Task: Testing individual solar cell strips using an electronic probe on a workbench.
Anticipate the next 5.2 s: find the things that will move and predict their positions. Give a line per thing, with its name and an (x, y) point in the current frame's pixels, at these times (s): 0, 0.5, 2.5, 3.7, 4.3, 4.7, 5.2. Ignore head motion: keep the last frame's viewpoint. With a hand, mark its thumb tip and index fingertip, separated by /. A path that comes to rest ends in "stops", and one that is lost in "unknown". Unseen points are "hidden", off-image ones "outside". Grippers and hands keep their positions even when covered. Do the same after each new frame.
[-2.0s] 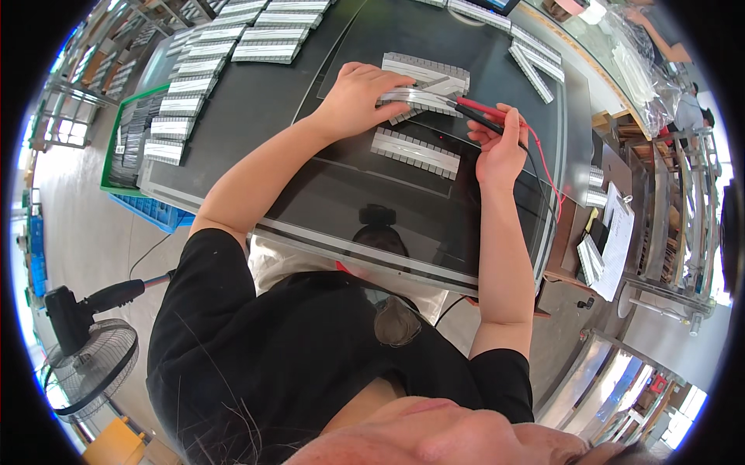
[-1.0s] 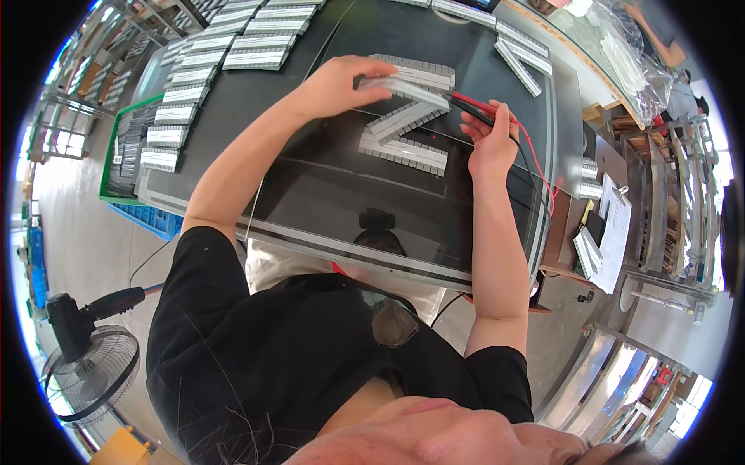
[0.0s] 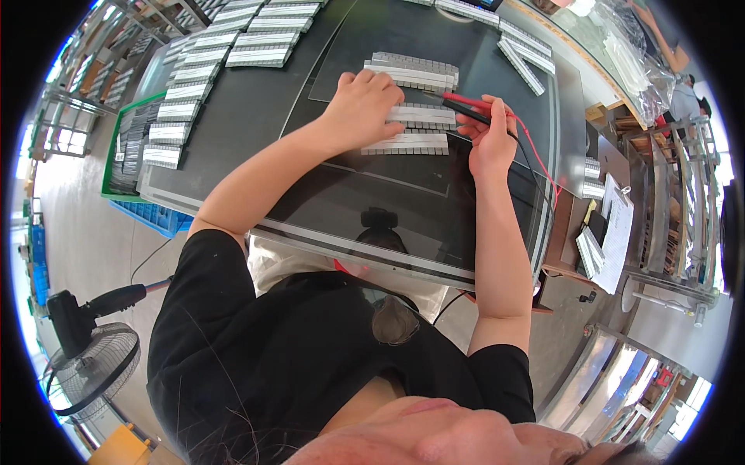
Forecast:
red and black test probes: (470, 108) (452, 112) (449, 110) (460, 105) (451, 100) (439, 108) (437, 110)
silver solar cell strip: (416, 115) (411, 111) (410, 111) (420, 80) (414, 81) (402, 113) (402, 112)
left hand: (394, 124)/(395, 100) (390, 116)/(396, 94) (399, 116)/(400, 95) (392, 121)/(396, 96) (378, 88)/(388, 64) (386, 117)/(395, 92) unknown
right hand: (499, 102)/(484, 100) (479, 100)/(466, 101) (475, 99)/(462, 100) (490, 98)/(471, 98) (475, 94)/(462, 95) (458, 97)/(446, 100) (457, 98)/(445, 101)

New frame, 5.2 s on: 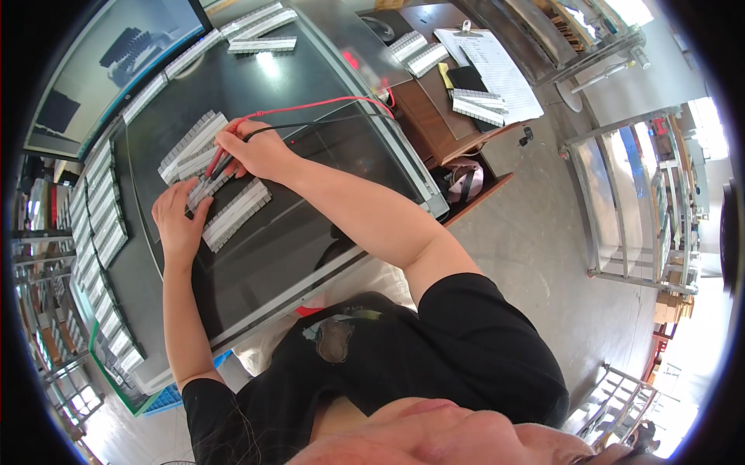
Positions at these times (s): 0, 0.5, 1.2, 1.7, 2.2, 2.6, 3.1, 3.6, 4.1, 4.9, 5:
red and black test probes: (220, 160) (219, 159) (228, 155) (235, 149) (243, 129) (240, 127) (238, 133) (236, 139) (231, 147) (239, 130) (238, 131)
silver solar cell strip: (198, 159) (198, 159) (198, 159) (198, 159) (198, 159) (198, 159) (198, 159) (208, 181) (207, 180) (220, 189) (235, 207)
silver solar cell strip: (208, 186) (207, 186) (217, 180) (218, 180) (218, 177) (220, 176) (238, 209) (240, 210) (240, 210) (240, 210) hidden
right hand: (221, 138)/(221, 146) (220, 136)/(221, 145) (230, 126)/(229, 134) (237, 120)/(237, 129) (252, 101)/(249, 111) (252, 98)/(248, 108) unknown

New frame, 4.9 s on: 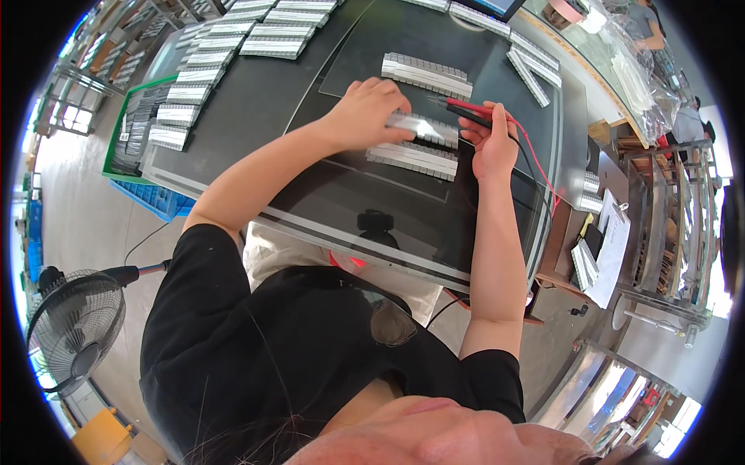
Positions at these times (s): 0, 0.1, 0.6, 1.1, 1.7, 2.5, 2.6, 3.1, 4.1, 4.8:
red and black test probes: (470, 112) (469, 111) (466, 112) (466, 113) (470, 111) (460, 117) (465, 116) (470, 113) (453, 116) (462, 113)
silver solar cell strip: (420, 128) (417, 152) (412, 156) (412, 156) (412, 156) (412, 156) (412, 156) (412, 156) (412, 156) hidden
silver solar cell strip: (427, 77) (427, 77) (430, 78) (424, 106) (427, 105) (421, 120) (422, 120) (416, 98) (416, 119) (417, 155)
left hand: (405, 136)/(402, 112) (399, 157)/(400, 131) (415, 88)/(424, 65) (404, 109)/(420, 89) (409, 110)/(425, 88) (397, 125)/(412, 103) (398, 127)/(412, 104) (401, 133)/(410, 106) (397, 123)/(403, 104) (395, 159)/(399, 133)
right hand: (501, 107)/(486, 106) (502, 107)/(486, 106) (497, 107)/(482, 107) (497, 106)/(483, 107) (502, 108)/(487, 105) (489, 105)/(476, 108) (494, 106)/(480, 107) (501, 107)/(486, 107) (482, 105)/(469, 106) (493, 106)/(479, 105)

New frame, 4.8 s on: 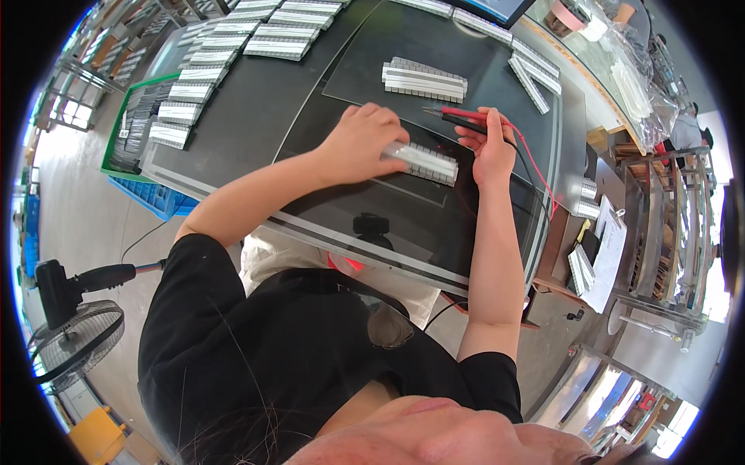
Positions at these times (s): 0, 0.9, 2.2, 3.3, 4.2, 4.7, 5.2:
silver solar cell strip: (425, 81) (424, 117) (414, 160) (414, 160) hidden hidden hidden
silver solar cell strip: hidden (427, 80) (428, 79) (422, 120) (415, 158) stops
silver solar cell strip: hidden hidden hidden (427, 83) (427, 83) (427, 90) (422, 119)
left hand: (398, 163)/(403, 137) (406, 121)/(418, 98) (407, 90)/(412, 67) (404, 125)/(419, 100) (405, 107)/(412, 82) (402, 95)/(413, 78) (404, 124)/(412, 99)

